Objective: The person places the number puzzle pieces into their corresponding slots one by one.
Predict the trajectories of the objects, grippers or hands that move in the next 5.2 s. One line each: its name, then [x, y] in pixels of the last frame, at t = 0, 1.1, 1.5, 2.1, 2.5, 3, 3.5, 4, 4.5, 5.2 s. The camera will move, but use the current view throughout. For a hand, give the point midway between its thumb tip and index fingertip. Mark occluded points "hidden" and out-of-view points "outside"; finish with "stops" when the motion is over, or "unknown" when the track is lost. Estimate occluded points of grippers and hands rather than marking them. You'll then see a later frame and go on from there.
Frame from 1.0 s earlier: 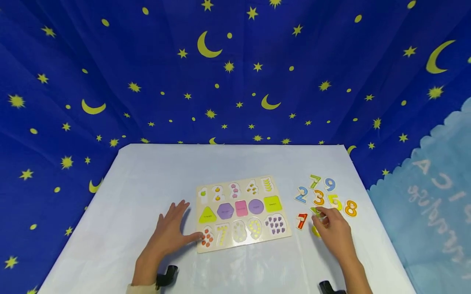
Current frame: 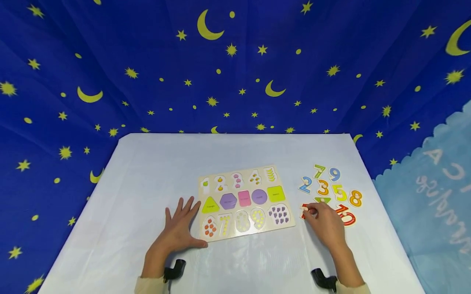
red number 1 puzzle piece: [305, 212] [295, 205] [286, 200] [273, 195] [267, 193] [260, 192] [250, 191] [243, 191] [233, 189] [216, 187]
right hand: [305, 212] [296, 203] [287, 199] [274, 194] [267, 192] [259, 191] [251, 190] [242, 190] [231, 188] [216, 186]

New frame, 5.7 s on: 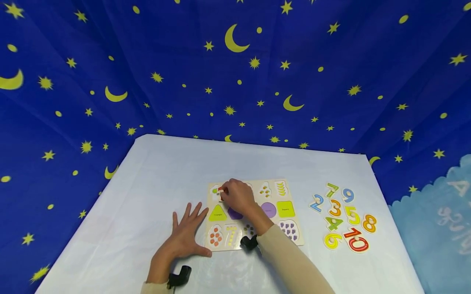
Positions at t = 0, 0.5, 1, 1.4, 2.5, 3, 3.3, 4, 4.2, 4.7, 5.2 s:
right hand: [220, 193] [215, 191] [213, 192] [217, 191] [257, 192] [272, 194] [284, 194] [306, 197] [310, 197] [317, 200] [317, 201]

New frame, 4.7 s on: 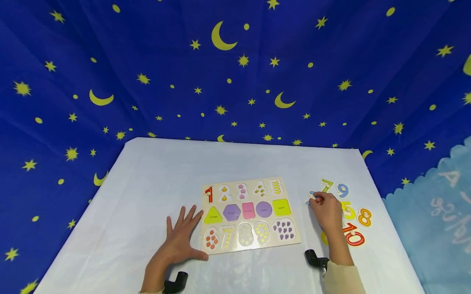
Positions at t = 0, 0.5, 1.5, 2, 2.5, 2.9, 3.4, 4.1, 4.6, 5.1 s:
blue number 2 puzzle piece: [311, 198] [311, 199] [297, 195] [289, 194] [280, 193] [274, 191] [265, 192] [255, 192] [243, 192] [232, 192]
right hand: [312, 197] [312, 198] [298, 194] [289, 192] [279, 191] [274, 191] [265, 191] [255, 192] [243, 192] [232, 192]

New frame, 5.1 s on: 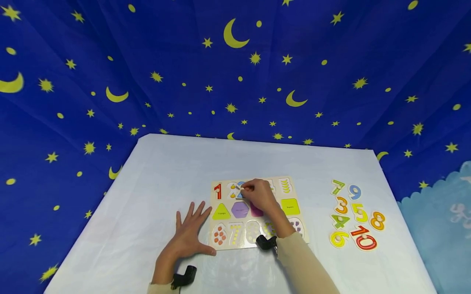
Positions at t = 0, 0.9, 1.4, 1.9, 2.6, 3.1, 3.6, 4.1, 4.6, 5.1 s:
right hand: [240, 190] [232, 190] [231, 191] [237, 189] [269, 201] [285, 208] [302, 216] [324, 223] [338, 232] [337, 238]

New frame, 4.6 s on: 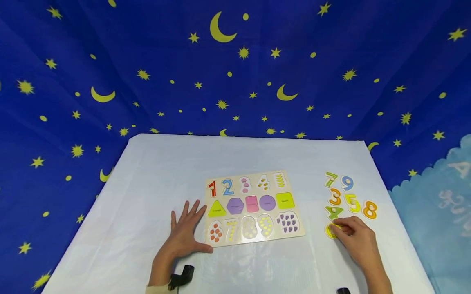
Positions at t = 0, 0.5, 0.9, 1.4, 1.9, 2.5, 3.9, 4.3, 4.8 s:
yellow number 6 puzzle piece: [331, 231] [332, 231] [331, 230] [325, 223] [308, 213] [286, 208] [255, 209] [243, 216] [233, 220]
right hand: [331, 224] [331, 230] [330, 230] [324, 222] [307, 213] [286, 208] [253, 210] [243, 216] [231, 222]

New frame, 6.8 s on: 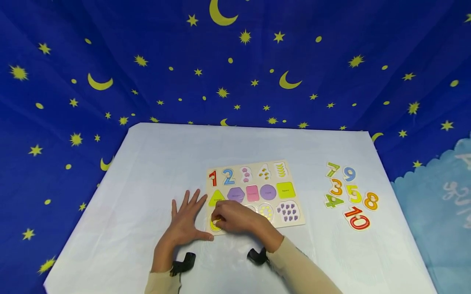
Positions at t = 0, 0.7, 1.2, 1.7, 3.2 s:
right hand: [213, 224] [218, 219] [234, 219] [255, 219] [335, 205]

